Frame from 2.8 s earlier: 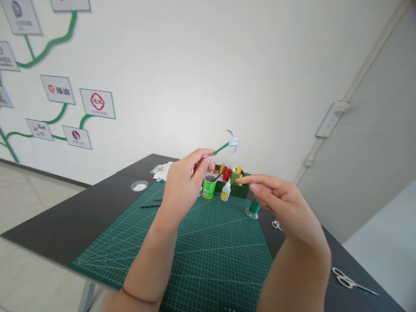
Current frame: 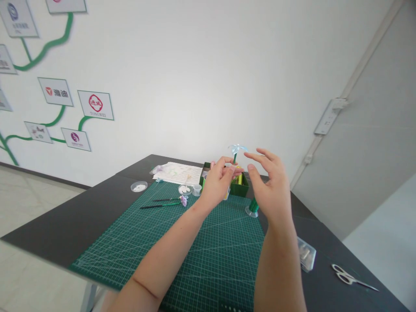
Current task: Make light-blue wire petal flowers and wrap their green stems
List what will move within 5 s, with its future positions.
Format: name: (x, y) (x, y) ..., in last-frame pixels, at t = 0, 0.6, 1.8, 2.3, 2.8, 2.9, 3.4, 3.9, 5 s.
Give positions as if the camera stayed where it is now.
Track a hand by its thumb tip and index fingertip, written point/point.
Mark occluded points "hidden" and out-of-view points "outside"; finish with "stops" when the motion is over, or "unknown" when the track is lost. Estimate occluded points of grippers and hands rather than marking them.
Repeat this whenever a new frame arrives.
light-blue wire flower with green stem: (235, 155) (237, 156) (243, 159) (242, 159) (241, 155) (242, 154) (240, 151) (245, 206) (212, 151)
left hand: (236, 166)/(237, 165) (236, 168)/(238, 166) (240, 172)/(244, 170) (239, 171)/(243, 170) (238, 169)/(241, 168) (237, 168)/(241, 167) (227, 164)/(233, 162) (226, 199)/(230, 208) (200, 158)/(202, 158)
right hand: (251, 166)/(244, 158) (247, 170)/(237, 162) (259, 168)/(248, 161) (270, 168)/(252, 155) (247, 164)/(237, 159) (244, 163)/(232, 165) (242, 172)/(235, 173) (264, 177)/(257, 174) (228, 202)/(222, 206)

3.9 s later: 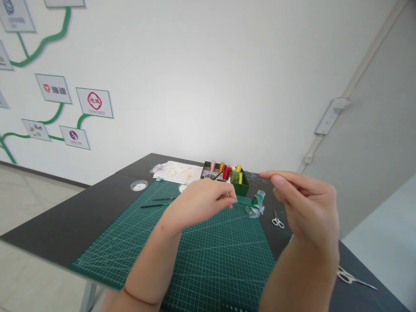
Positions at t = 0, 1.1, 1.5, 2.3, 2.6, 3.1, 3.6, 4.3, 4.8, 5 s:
light-blue wire flower with green stem: (249, 206) (215, 150) (210, 153) (243, 216) (257, 224) (224, 137) (214, 138) (248, 156) (249, 152) (253, 150)
left hand: (229, 199)/(233, 208) (203, 157)/(205, 157) (198, 159)/(201, 158) (228, 206)/(228, 213) (234, 215)/(233, 222) (209, 153)/(213, 148) (208, 152)/(211, 150) (235, 167)/(241, 166) (237, 165)/(237, 155) (239, 168)/(240, 158)
right hand: (268, 177)/(262, 174) (231, 202)/(225, 206) (243, 227)/(235, 232) (278, 166)/(272, 164) (253, 166)/(249, 164) (228, 178)/(220, 178) (266, 161)/(258, 165) (235, 161)/(231, 164) (238, 162)/(236, 162) (241, 162)/(237, 162)

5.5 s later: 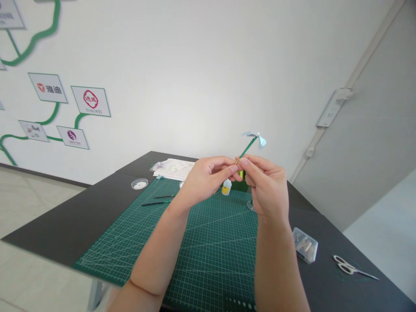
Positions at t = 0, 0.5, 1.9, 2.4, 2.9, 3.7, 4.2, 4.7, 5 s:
light-blue wire flower with green stem: (251, 144) (245, 146) (240, 161) (234, 145) (246, 150) (228, 147) (248, 199) (255, 195) (239, 149)
left hand: (240, 167)/(242, 174) (231, 159)/(233, 168) (215, 169)/(218, 170) (217, 156)/(221, 152) (226, 162)/(232, 157) (215, 158)/(217, 155) (225, 195)/(230, 204) (227, 194)/(228, 200) (213, 162)/(218, 158)
right hand: (240, 159)/(238, 158) (236, 159)/(232, 161) (232, 170)/(224, 172) (258, 156)/(253, 171) (236, 167)/(221, 152) (229, 170)/(216, 169) (255, 167)/(245, 169) (240, 164)/(232, 165) (232, 174)/(222, 177)

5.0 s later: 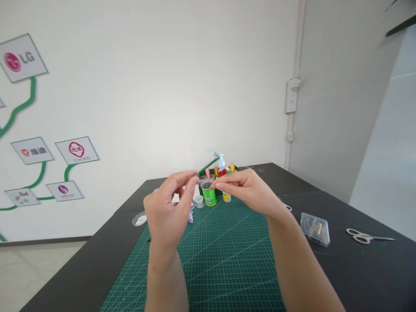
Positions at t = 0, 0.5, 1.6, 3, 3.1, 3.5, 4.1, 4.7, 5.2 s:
light-blue wire flower with green stem: (212, 162) (175, 152) (178, 160) (220, 190) (224, 193) (247, 218) (204, 163) (97, 164) (117, 162)
left hand: (193, 181)/(197, 175) (172, 169)/(171, 161) (171, 176)/(171, 170) (203, 187)/(207, 192) (209, 197)/(213, 204) (220, 218)/(227, 227) (195, 179)/(195, 171) (118, 184)/(111, 175) unknown
right hand: (214, 186)/(208, 191) (252, 166)/(247, 174) (249, 164)/(240, 166) (214, 181)/(205, 188) (223, 179)/(214, 187) (230, 173)/(223, 174) (220, 185)/(216, 193) (263, 162)/(260, 166) (268, 164)/(263, 166)

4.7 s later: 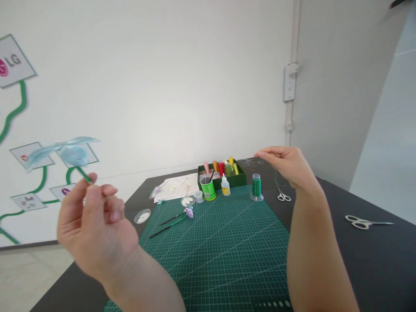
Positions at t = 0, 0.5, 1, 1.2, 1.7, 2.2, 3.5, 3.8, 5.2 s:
light-blue wire flower with green stem: (77, 166) (98, 163) (118, 161) (193, 160) (204, 159) (220, 185) (235, 211) (238, 216) (240, 226)
right hand: (257, 154)/(254, 158) (264, 156)/(259, 157) (264, 178)/(251, 172) (241, 175)/(222, 168) (197, 187)/(192, 178) (230, 172)/(218, 182) (236, 174)/(219, 179) (233, 166)/(219, 170) (274, 233)/(255, 237)

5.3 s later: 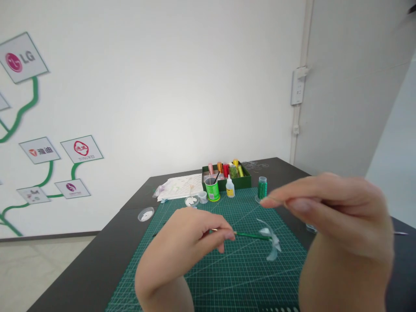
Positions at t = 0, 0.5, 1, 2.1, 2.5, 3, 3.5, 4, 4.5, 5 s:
light-blue wire flower with green stem: (259, 237) (262, 247) (244, 225) (263, 240) (246, 213) (196, 158) (233, 194) (257, 212) (239, 180) (200, 156)
left hand: (234, 232)/(226, 254) (225, 237)/(230, 256) (212, 227)/(219, 230) (224, 238)/(230, 244) (208, 221)/(214, 225) (185, 175)/(185, 168) (217, 198)/(224, 203) (232, 216)/(236, 223) (215, 194)/(216, 193) (193, 170)/(194, 167)
right hand: (281, 198)/(266, 204) (236, 174)/(224, 181) (222, 188)/(213, 198) (226, 176)/(213, 181) (221, 182)/(210, 189) (223, 203)/(219, 215) (252, 191)/(235, 193) (236, 161)/(225, 159) (220, 172)/(211, 173) (241, 150)/(236, 156)

